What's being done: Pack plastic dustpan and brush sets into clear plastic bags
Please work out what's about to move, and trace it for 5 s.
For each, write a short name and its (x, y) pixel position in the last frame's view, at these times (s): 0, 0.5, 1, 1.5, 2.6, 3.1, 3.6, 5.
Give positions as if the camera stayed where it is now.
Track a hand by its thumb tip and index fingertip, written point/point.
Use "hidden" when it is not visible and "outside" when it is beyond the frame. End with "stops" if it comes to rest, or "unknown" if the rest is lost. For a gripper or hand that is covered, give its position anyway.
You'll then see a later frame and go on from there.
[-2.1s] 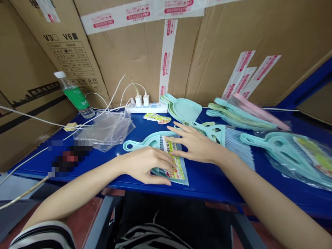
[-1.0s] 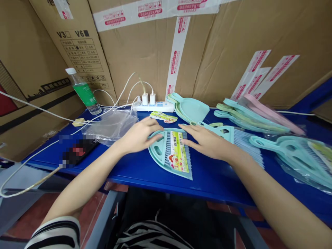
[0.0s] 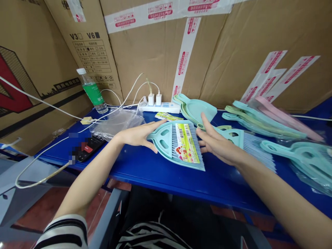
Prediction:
teal dustpan and brush set with label: (176, 142) (188, 134) (203, 134) (199, 138) (194, 143) (190, 144) (185, 145) (172, 143)
clear plastic bag: (117, 124) (121, 128) (123, 129) (137, 138) (156, 144) (164, 149) (170, 150) (173, 149)
clear plastic bag: hidden hidden hidden (115, 130) (128, 138) (134, 148) stops
left hand: (160, 154)/(171, 120) (135, 118)/(128, 116) (131, 124)/(131, 126) (147, 131)/(145, 133) (130, 126)/(131, 131) (150, 135)/(150, 137) (151, 135)/(146, 138) (140, 133)/(143, 135)
right hand: (192, 127)/(196, 113) (195, 127)/(189, 116) (211, 127)/(206, 117) (210, 129)/(204, 120) (202, 135)/(196, 125) (199, 135)/(194, 127) (197, 133)/(189, 127) (185, 145)/(178, 135)

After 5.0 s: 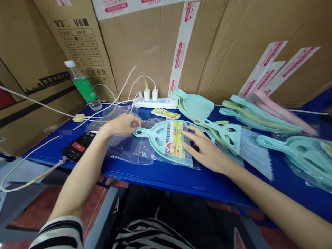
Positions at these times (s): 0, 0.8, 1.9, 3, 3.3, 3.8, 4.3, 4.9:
teal dustpan and brush set with label: (168, 140) (161, 140) (161, 140) (161, 148) (163, 146) (163, 144) (165, 144) (170, 135)
clear plastic bag: (169, 147) (169, 146) (168, 148) (168, 160) (168, 158) (168, 156) (168, 155) (171, 145)
clear plastic bag: (130, 145) (127, 145) hidden (117, 121) stops
left hand: (135, 130)/(138, 132) (128, 126)/(130, 128) unknown
right hand: (182, 142)/(174, 132) (181, 160)/(178, 138) (183, 161)/(180, 139) (194, 140)/(186, 133) (191, 150)/(181, 138) (193, 152)/(192, 156) (193, 158)/(198, 164) (192, 153)/(195, 160)

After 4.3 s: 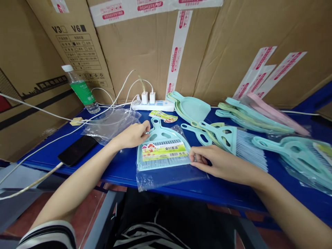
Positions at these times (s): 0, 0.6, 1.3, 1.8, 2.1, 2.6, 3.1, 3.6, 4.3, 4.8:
teal dustpan and brush set with label: (162, 147) (167, 138) (167, 137) (166, 138) (166, 138) (168, 138) (172, 139) stops
clear plastic bag: (166, 158) (168, 148) (168, 147) (167, 149) (167, 149) (170, 150) (174, 149) (175, 146) (174, 145) (173, 142)
left hand: (148, 135)/(148, 134) (162, 158)/(164, 155) (148, 157)/(153, 160) (136, 155)/(146, 158) (132, 157)/(146, 159) (140, 160)/(152, 159) (148, 158)/(147, 163) (156, 156)/(153, 162) (156, 150)/(153, 155) (156, 147)/(153, 152)
right hand: (190, 160)/(195, 166) (190, 155)/(192, 162) (186, 157)/(186, 163) (185, 153)/(180, 156) (185, 155)/(188, 160) (187, 157)/(192, 161) (188, 158)/(196, 162) (189, 159)/(194, 158) (192, 158)/(199, 166) (193, 160)/(206, 165)

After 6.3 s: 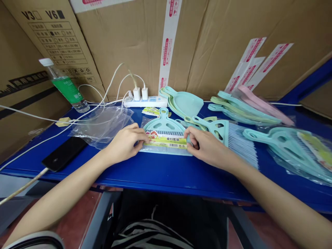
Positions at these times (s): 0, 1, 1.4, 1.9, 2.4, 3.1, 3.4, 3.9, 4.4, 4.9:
left hand: (141, 140)/(148, 145) (144, 142)/(155, 143) (136, 138)/(149, 144) (132, 136)/(142, 143) (139, 142)/(138, 146) (153, 144)/(157, 143) (149, 144)/(161, 143) (135, 139)/(142, 143) (141, 135)/(137, 140) (141, 136)/(140, 137)
right hand: (188, 143)/(185, 141) (188, 144)/(175, 148) (194, 141)/(180, 148) (194, 142)/(192, 151) (188, 142)/(194, 147) (176, 146)/(170, 144) (172, 148)/(166, 146) (182, 138)/(193, 150) (184, 135)/(187, 142) (182, 141)/(179, 131)

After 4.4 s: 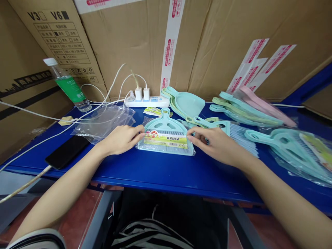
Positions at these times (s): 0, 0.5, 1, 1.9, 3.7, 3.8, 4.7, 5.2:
teal dustpan and brush set with label: (166, 135) (166, 135) (167, 133) (175, 123) hidden (313, 146) (315, 143) (315, 143)
clear plastic bag: (167, 138) (167, 137) (167, 136) (178, 125) hidden (320, 149) outside outside
teal hand brush: (228, 129) (228, 129) (228, 129) (228, 129) (228, 129) (228, 129) (230, 135) (234, 134)
left hand: (143, 134)/(139, 139) (142, 135)/(142, 136) (142, 138)/(140, 136) (158, 143)/(149, 143) (162, 152)/(150, 157) (162, 152)/(150, 158) (174, 121)/(178, 119) (182, 110)/(180, 114)
right hand: (186, 135)/(188, 142) (184, 141)/(181, 131) (189, 139)/(180, 128) (189, 122)/(184, 119) unknown

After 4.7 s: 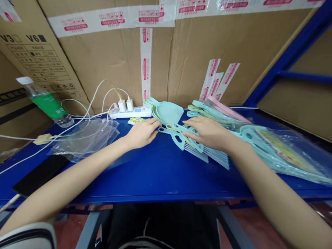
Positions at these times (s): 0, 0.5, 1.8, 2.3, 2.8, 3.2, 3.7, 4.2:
teal dustpan: (169, 112) (169, 110) (144, 152) (149, 157) (155, 165) (155, 163) (153, 163) (154, 170)
teal hand brush: (202, 140) (205, 138) (185, 135) (160, 141) (157, 146) (152, 158) (150, 158) (150, 162)
left hand: (155, 131)/(159, 129) (162, 119)/(161, 123) (151, 172)/(147, 176) (126, 137)/(120, 146) (130, 135)/(128, 147) (133, 144)/(128, 151) (133, 147)/(127, 155) (134, 154)/(131, 158)
right hand: (182, 132)/(180, 126) (183, 131)/(181, 131) (165, 143)/(160, 139) (138, 149)/(140, 149) (135, 150)/(133, 148) (137, 153)/(132, 144) (138, 160)/(131, 143) (139, 169)/(131, 146)

